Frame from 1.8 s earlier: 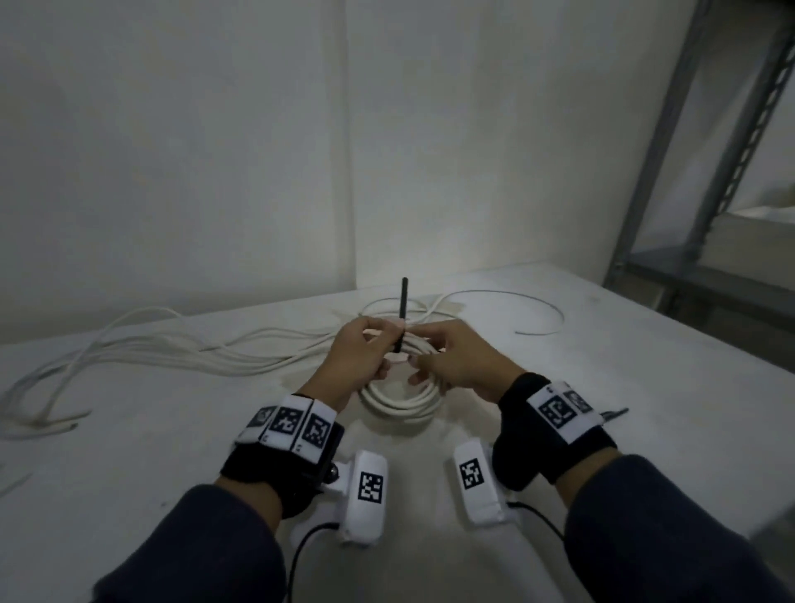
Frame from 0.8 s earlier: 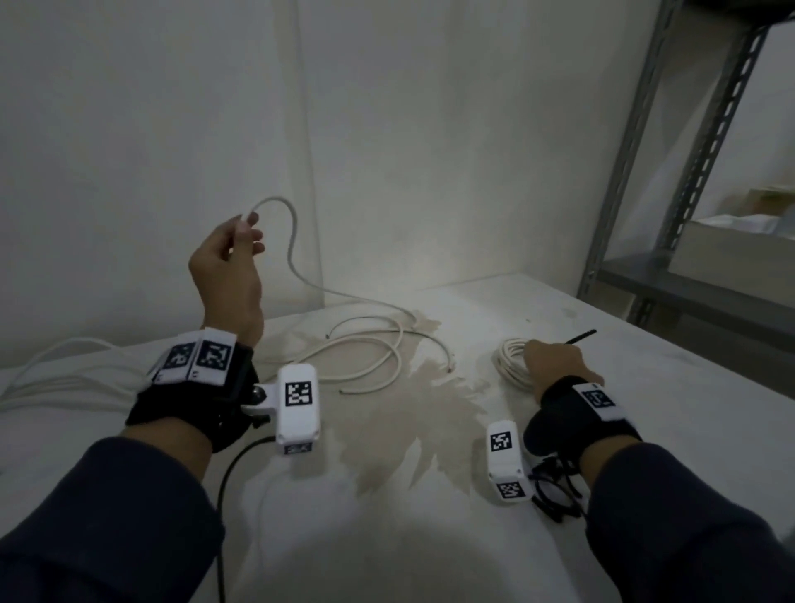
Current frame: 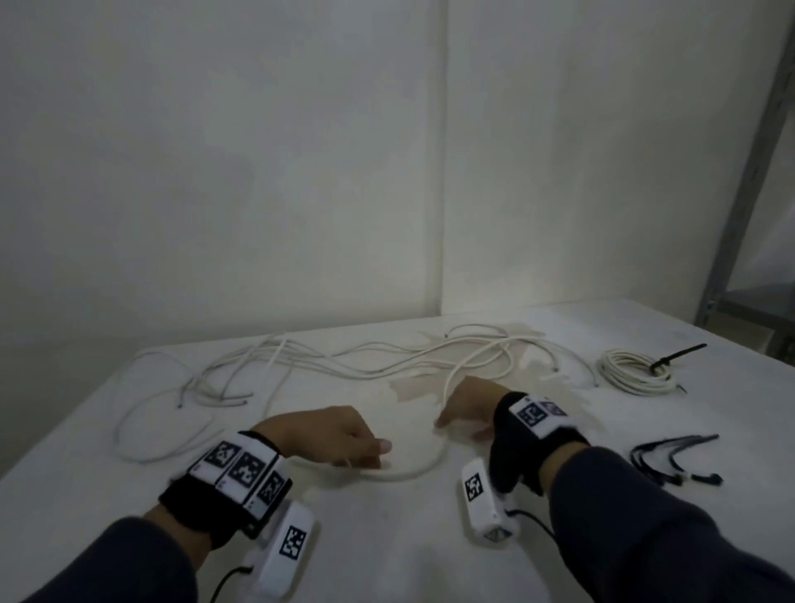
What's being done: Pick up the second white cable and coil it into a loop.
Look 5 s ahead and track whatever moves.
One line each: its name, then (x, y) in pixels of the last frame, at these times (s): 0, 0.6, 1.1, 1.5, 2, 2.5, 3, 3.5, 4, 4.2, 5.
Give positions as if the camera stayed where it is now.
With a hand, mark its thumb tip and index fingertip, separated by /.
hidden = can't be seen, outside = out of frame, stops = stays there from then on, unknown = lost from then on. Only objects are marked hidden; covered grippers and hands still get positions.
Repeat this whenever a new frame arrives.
white cable: (391, 475) (318, 456) (278, 267) (286, 473) (337, 385) (292, 363) (283, 471) (322, 489) (314, 422) (317, 489) (306, 488)
left hand: (391, 447)/(374, 471) (286, 377)/(289, 358) (187, 177)/(138, 121) (181, 413)/(148, 425) (326, 365)/(357, 396) (204, 374)/(204, 372) (199, 404)/(144, 397) (310, 439)/(308, 497) (228, 403)/(228, 410) (232, 422)/(229, 419) (280, 391)/(295, 382)
right hand: (436, 427)/(451, 415) (441, 444)/(434, 417) (418, 335)/(407, 333) (362, 363)/(369, 372) (327, 321)/(315, 318) (416, 341)/(406, 340) (424, 371)/(413, 362) (443, 358)/(443, 339) (419, 384)/(417, 376) (421, 369)/(408, 368) (302, 420)/(296, 419)

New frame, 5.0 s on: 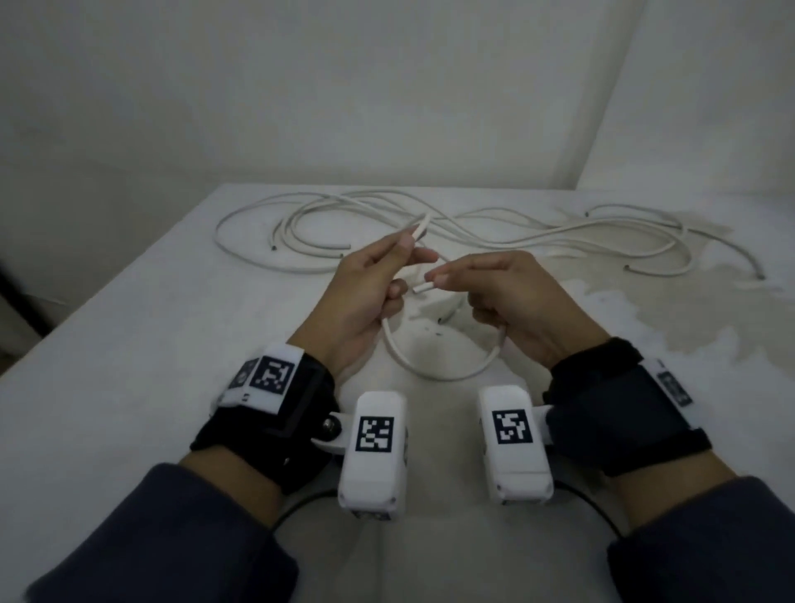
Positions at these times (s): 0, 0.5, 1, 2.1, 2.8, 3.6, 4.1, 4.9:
white cable: (410, 361) (423, 360) (429, 301) (437, 259) (429, 242) (457, 267) (436, 262) (425, 263)
left hand: (408, 241)/(426, 232) (423, 268)/(437, 251) (418, 275)/(446, 270) (434, 248)/(432, 269) (442, 243)/(466, 246) (418, 251)/(433, 240) (442, 225)/(443, 257) (418, 213)/(430, 241)
right hand: (436, 282)/(431, 279) (450, 265)/(453, 247) (466, 250)/(450, 247) (430, 293)/(430, 298) (481, 213)/(429, 239) (497, 211)/(492, 247) (455, 209)/(436, 208) (432, 249)/(431, 215)

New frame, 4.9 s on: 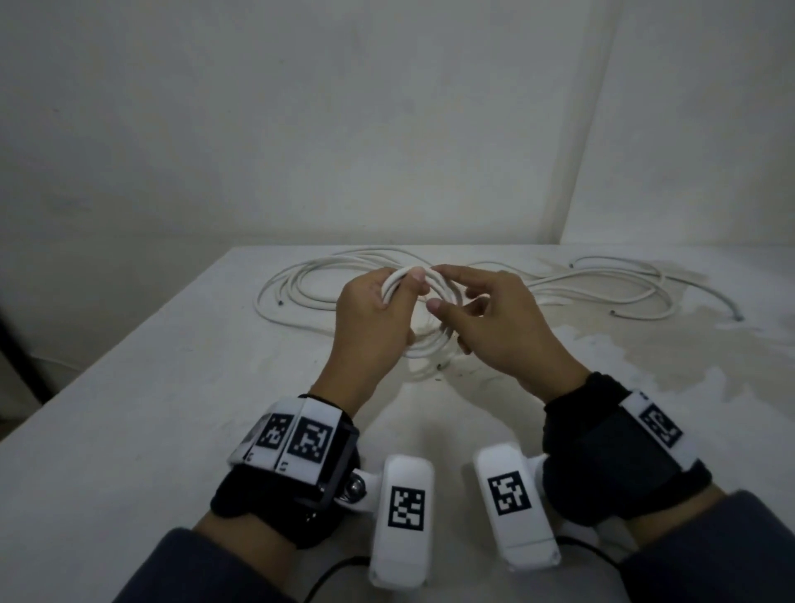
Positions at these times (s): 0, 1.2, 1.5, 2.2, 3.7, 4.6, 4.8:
white cable: (422, 311) (420, 343) (420, 348) (424, 336) (437, 329) (433, 341) (432, 335)
left hand: (414, 266)/(426, 290) (412, 284)/(401, 297) (413, 296)/(408, 301) (413, 281)/(414, 283) (409, 272)/(406, 236) (429, 273)/(450, 297) (432, 265)/(444, 307)
right hand: (428, 298)/(426, 268) (430, 308)/(406, 249) (435, 315)/(397, 264) (435, 293)/(426, 286) (451, 275)/(460, 316) (430, 272)/(446, 257) (440, 268)/(430, 259)

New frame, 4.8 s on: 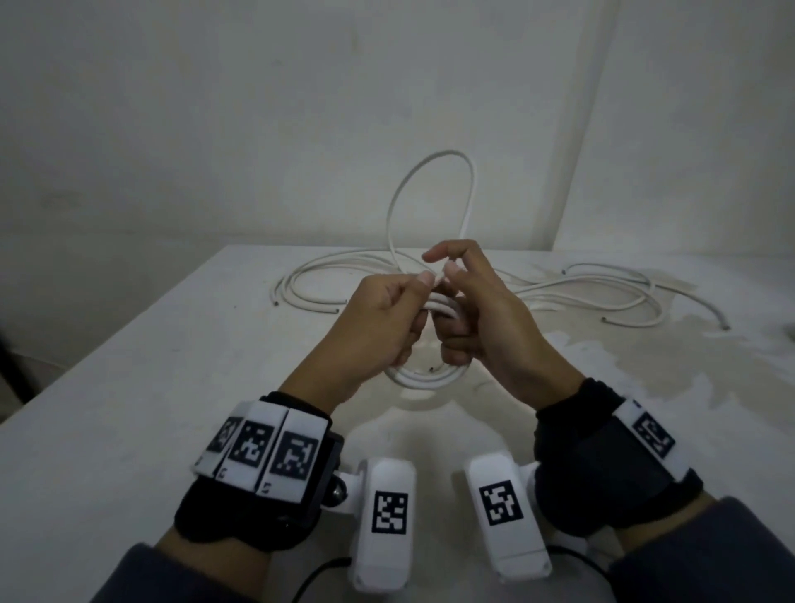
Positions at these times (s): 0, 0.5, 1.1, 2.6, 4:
white cable: (427, 338) (423, 318) (422, 317) (414, 309) (419, 331)
left hand: (429, 269)/(439, 310) (415, 253)/(420, 273) (391, 249)/(404, 264) (386, 267)/(395, 250) (412, 284)/(423, 291)
right hand: (436, 271)/(426, 263) (426, 300)/(433, 292) (430, 276)/(424, 302) (441, 274)/(432, 298) (473, 278)/(451, 291)

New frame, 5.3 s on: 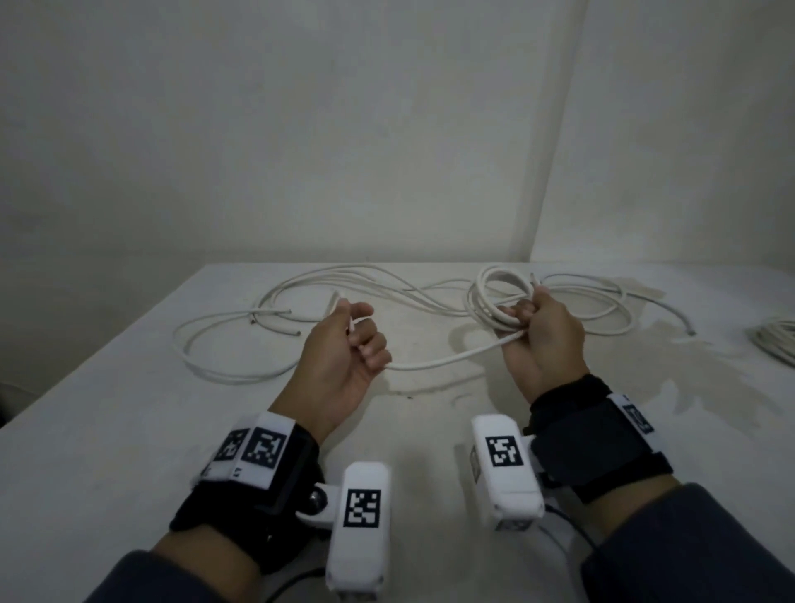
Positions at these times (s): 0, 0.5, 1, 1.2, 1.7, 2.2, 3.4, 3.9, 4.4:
white cable: (499, 302) (418, 355) (403, 401) (407, 388) (419, 348) (409, 336) (377, 343) (377, 328) (385, 333)
left hand: (345, 296)/(368, 308) (336, 264)/(359, 263) (377, 279)/(383, 286) (405, 304)/(419, 304) (421, 320)/(426, 323) (403, 301)/(413, 307) (388, 292)/(388, 301) (366, 274)/(365, 286) (359, 282)/(363, 303)
right hand: (529, 291)/(527, 286) (425, 309)/(402, 310) (383, 360)/(370, 374) (390, 346)/(392, 348) (420, 301)/(423, 299) (428, 278)/(421, 287) (420, 304)/(427, 286) (415, 294)/(425, 310) (402, 296)/(367, 267)

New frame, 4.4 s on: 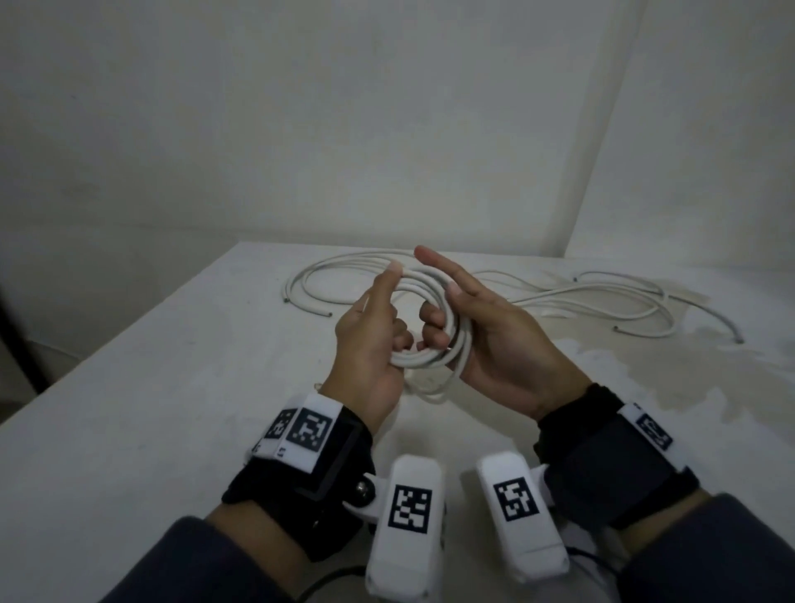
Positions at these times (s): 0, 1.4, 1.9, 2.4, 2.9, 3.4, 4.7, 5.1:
white cable: (425, 318) (522, 292) (503, 289) (475, 313) (453, 331) (441, 335) (413, 293) (421, 307)
left hand: (401, 264)/(403, 286) (432, 304)/(441, 352) (401, 281)/(417, 282) (408, 283)/(419, 274) (425, 267)/(454, 262) (427, 247)/(436, 306) (387, 234)/(390, 271) (401, 246)/(403, 285)
right hand: (447, 280)/(412, 249) (576, 256)/(551, 280) (541, 255)/(533, 277) (507, 265)/(503, 294) (469, 268)/(472, 285) (447, 278)/(455, 298) (455, 268)/(424, 244) (451, 270)/(413, 243)

